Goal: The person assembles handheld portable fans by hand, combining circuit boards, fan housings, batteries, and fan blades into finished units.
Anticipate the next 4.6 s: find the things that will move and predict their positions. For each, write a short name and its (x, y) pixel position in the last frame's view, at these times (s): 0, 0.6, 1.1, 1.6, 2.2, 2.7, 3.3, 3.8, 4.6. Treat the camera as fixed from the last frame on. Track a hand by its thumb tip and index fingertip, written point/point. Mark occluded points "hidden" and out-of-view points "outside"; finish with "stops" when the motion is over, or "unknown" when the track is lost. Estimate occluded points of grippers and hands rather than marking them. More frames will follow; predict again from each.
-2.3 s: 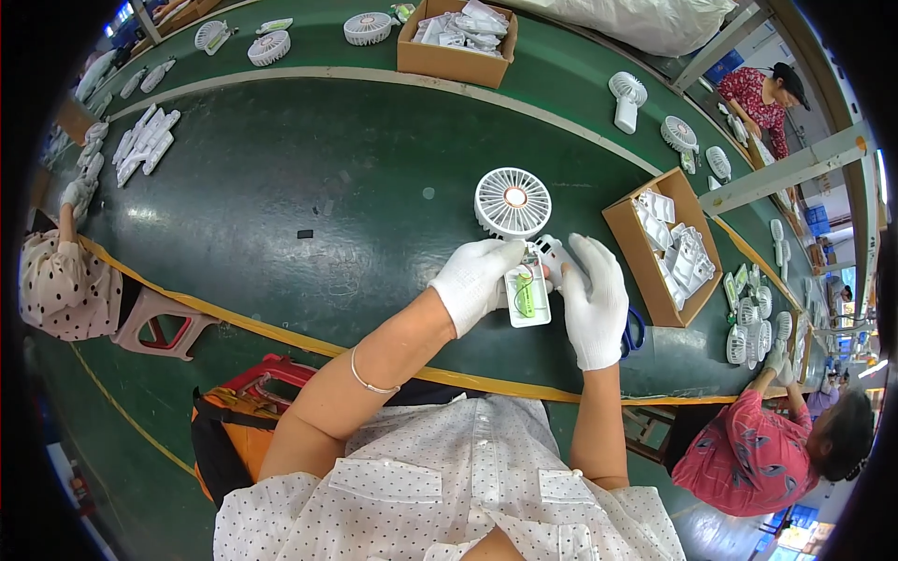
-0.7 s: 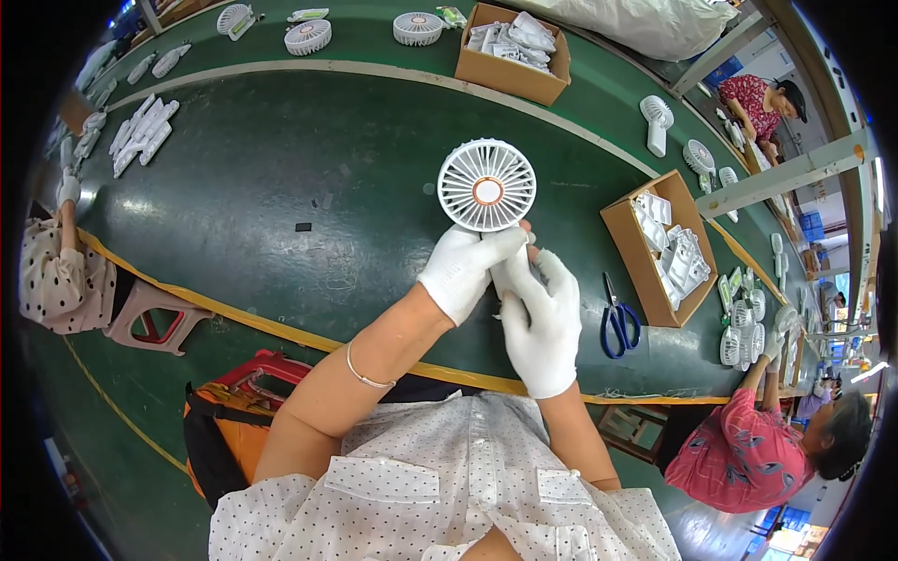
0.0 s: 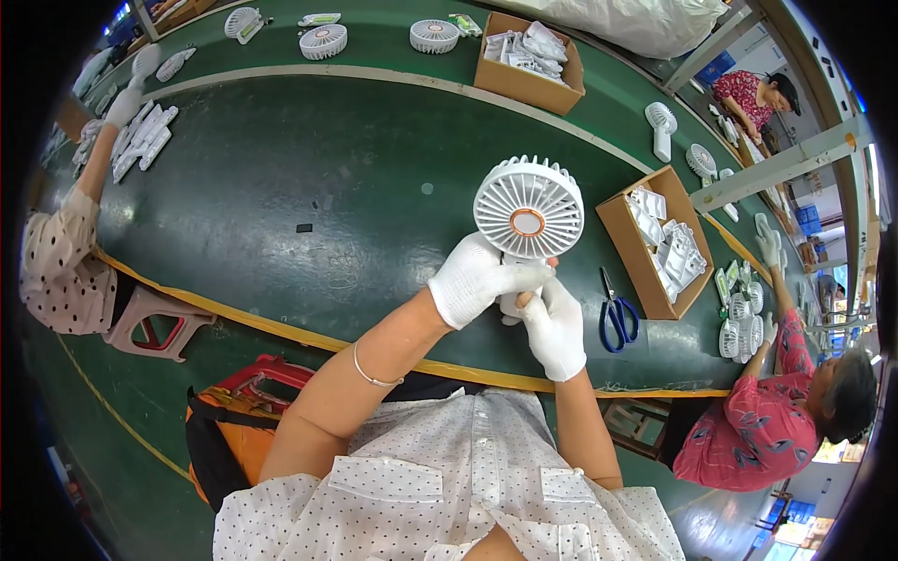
white handheld fan: (526, 241) (534, 216) (539, 235) (537, 242) (525, 229) (527, 233) (502, 223) (514, 228) (518, 230)
white fan handle cover: (516, 297) (536, 260) (534, 283) (537, 297) (529, 286) (525, 289) (546, 254) (572, 265) (578, 259)
left hand: (545, 272)/(551, 254) (552, 255)/(543, 243) (546, 260)/(557, 238) (555, 273)/(560, 256) (546, 252)/(550, 240) (541, 256)/(547, 249) (498, 209)/(524, 222) (524, 239)/(535, 246) (523, 240)/(535, 246)
right hand: (517, 290)/(512, 282) (537, 285)/(558, 242) (531, 304)/(552, 262) (562, 315)/(551, 296) (524, 311)/(518, 304) (525, 304)/(528, 294) (547, 266)/(563, 234) (575, 275)/(587, 253) (582, 273)/(587, 252)

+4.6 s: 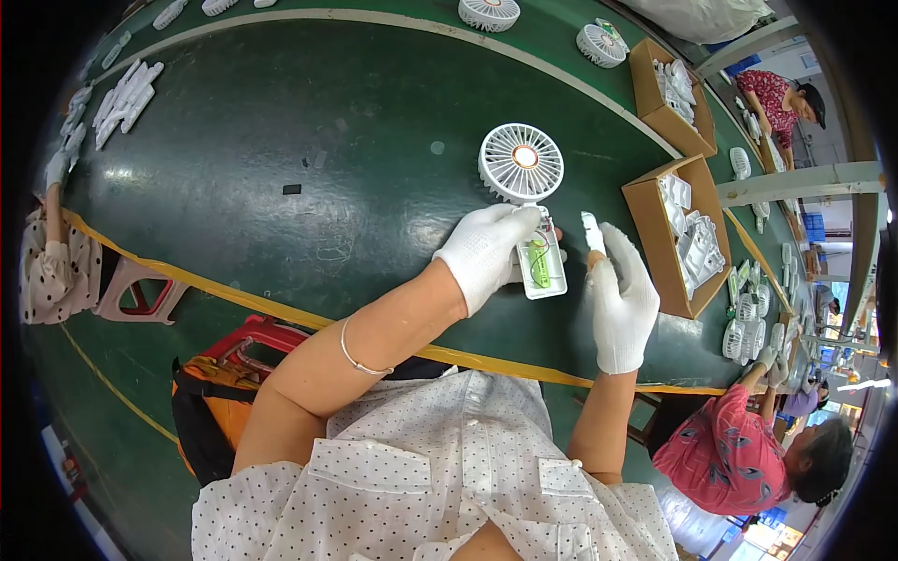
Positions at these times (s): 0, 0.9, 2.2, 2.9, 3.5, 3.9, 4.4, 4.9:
white handheld fan: (529, 201) (524, 198) (572, 201) (591, 222) (564, 199) (518, 184) (535, 209) (543, 214)
white fan handle cover: (593, 238) (529, 256) (557, 262) (563, 273) (570, 239) (528, 218) (588, 233) (584, 226)
left hand: (534, 211)/(546, 220) (549, 220)/(557, 216) (571, 249)/(581, 221) (565, 246)/(565, 217) (568, 231)/(577, 230) (513, 178)/(537, 199) (540, 212)/(550, 227) (543, 228)/(551, 241)
right hand: (597, 256)/(603, 232) (529, 270)/(548, 229) (560, 270)/(525, 286) (586, 276)/(528, 241) (559, 251)/(593, 215) (524, 227)/(544, 213) (581, 236)/(601, 205) (564, 254)/(564, 237)

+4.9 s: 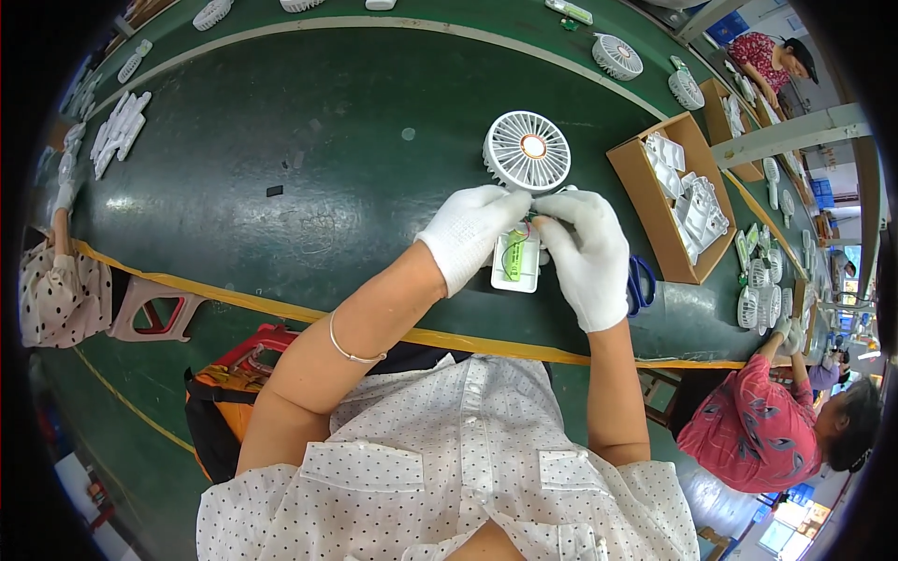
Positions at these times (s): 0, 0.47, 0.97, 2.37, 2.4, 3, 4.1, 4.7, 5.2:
white fan handle cover: (568, 194) (568, 194) (582, 196) (572, 205) (572, 206) (575, 193) (581, 197) (585, 217) (558, 238)
right hand: (552, 225)/(549, 207) (541, 225)/(540, 217) (544, 227)/(541, 216) (585, 226)/(591, 198) (580, 225)/(585, 198) (552, 225)/(542, 203) (549, 231)/(532, 219) (577, 238)/(597, 210) (571, 263)/(581, 219)

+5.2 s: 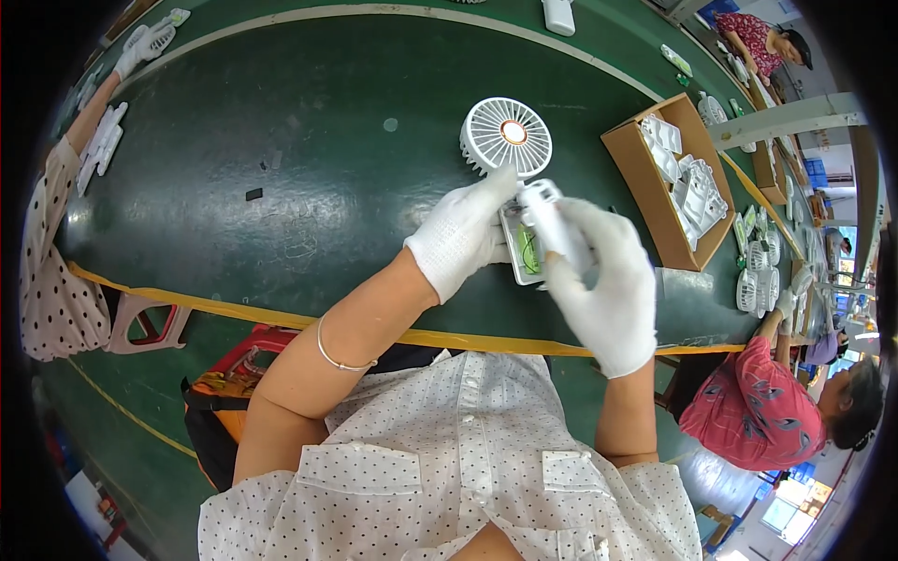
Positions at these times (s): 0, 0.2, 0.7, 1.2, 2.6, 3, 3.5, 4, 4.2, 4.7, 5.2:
white handheld fan: (514, 171) (522, 171) (516, 167) (546, 193) (535, 162) (537, 172) (527, 176) (547, 189) (550, 177) (506, 120) outside
white fan handle cover: (553, 229) (546, 232) (515, 234) (528, 259) (537, 228) (535, 231) (517, 243) (534, 255) (538, 243) (510, 196) hidden
left hand: (514, 172)/(538, 191) (533, 194)/(548, 208) (532, 199)/(542, 180) (556, 241)/(566, 218) (552, 219)/(542, 181) (542, 224)/(540, 181) (537, 205)/(544, 188) (555, 225)/(564, 213) (553, 225)/(563, 200) (514, 181)/(518, 146) (421, 22)/(409, 47)
right hand: (568, 255)/(577, 208) (547, 254)/(557, 207) (536, 264)/(539, 233) (528, 261)/(520, 254) (533, 238)/(562, 176) (534, 246)/(569, 181) (532, 257)/(556, 208) (517, 273)/(507, 270) (529, 262)/(510, 270) (536, 198)/(500, 234) (515, 217)/(474, 229)

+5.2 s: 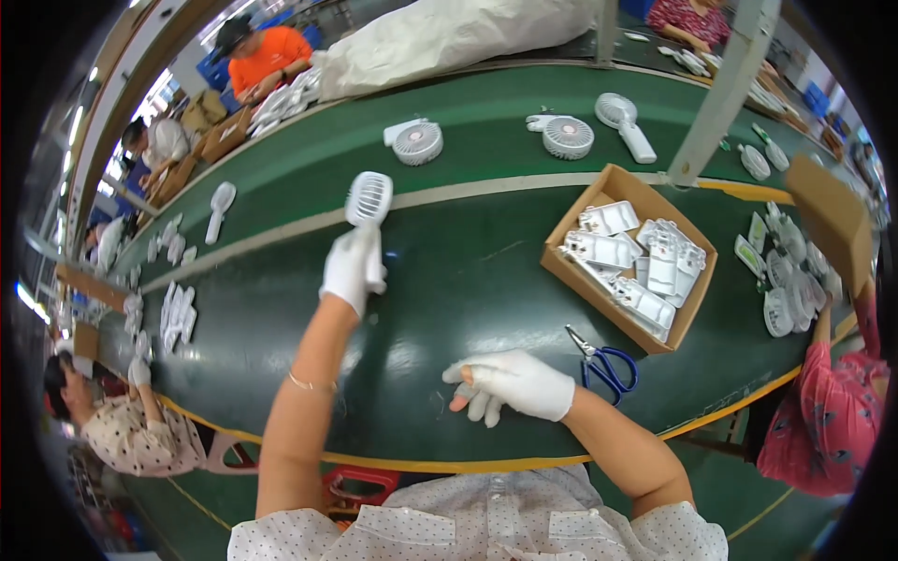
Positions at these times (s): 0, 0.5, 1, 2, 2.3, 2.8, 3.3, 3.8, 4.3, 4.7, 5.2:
white handheld fan: (366, 213) (392, 147) stops
white handheld fan with open handle: (414, 140) (430, 129) (408, 195) (491, 267) (491, 297) (482, 311) (536, 334) (518, 331) (493, 399) (527, 406) (483, 370)
empty cardboard box: (831, 217) (831, 217) (831, 217) (595, 242) (144, 197) hidden hidden hidden hidden hidden hidden
left hand: (371, 221)/(376, 239) (447, 142)/(422, 112) (417, 218)/(396, 181) (552, 344)/(547, 326) (211, 222)/(188, 208) (397, 342)/(370, 280) (516, 376)/(517, 334) (510, 365)/(511, 318) (474, 354)/(484, 333) (507, 435)/(515, 414) (485, 395)/(502, 399)
right hand: (467, 370)/(452, 380) (469, 362)/(454, 366) (466, 342)/(463, 313) (518, 308)/(516, 285) (511, 308)/(508, 285) (506, 344)/(504, 285) (553, 340)/(551, 269) (554, 317)/(552, 265) (513, 401)/(495, 371) (527, 374)/(528, 358) (562, 351)/(544, 330)

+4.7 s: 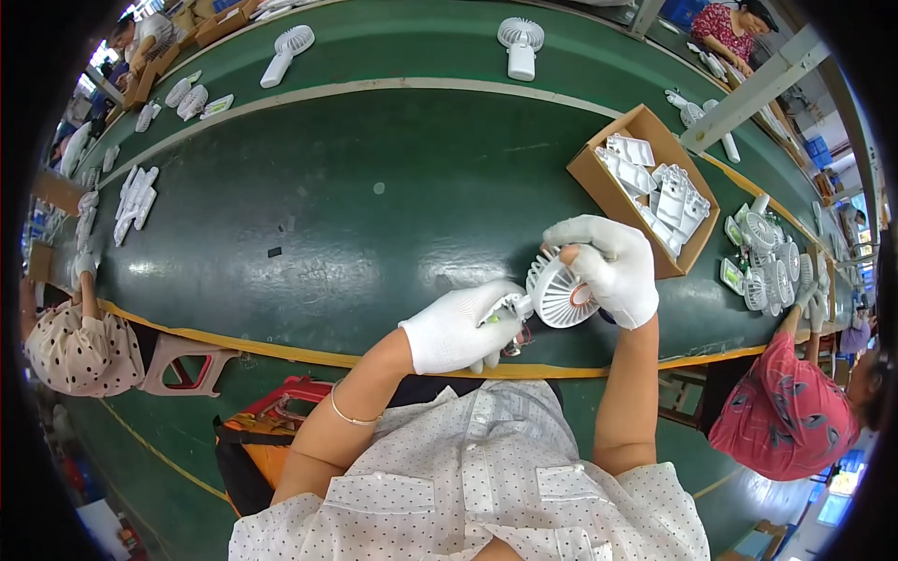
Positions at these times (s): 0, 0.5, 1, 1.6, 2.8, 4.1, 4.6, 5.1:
white handheld fan with open handle: (544, 299) (503, 252) (508, 260) (498, 258) (496, 259) (455, 224) (463, 229) (473, 234)
left hand: (520, 328)/(523, 311) (507, 275)/(517, 288) (507, 269)/(519, 281) (507, 285)/(518, 282) (496, 292)/(502, 276) (464, 237)/(484, 224) (477, 243)/(492, 239) (496, 273)/(498, 258)
right hand: (561, 253)/(554, 245) (593, 240)/(579, 215) (536, 312)/(523, 303) (520, 297)/(510, 287) (523, 290)/(503, 271) (491, 284)/(485, 256) (500, 275)/(509, 266) (524, 275)/(516, 254)

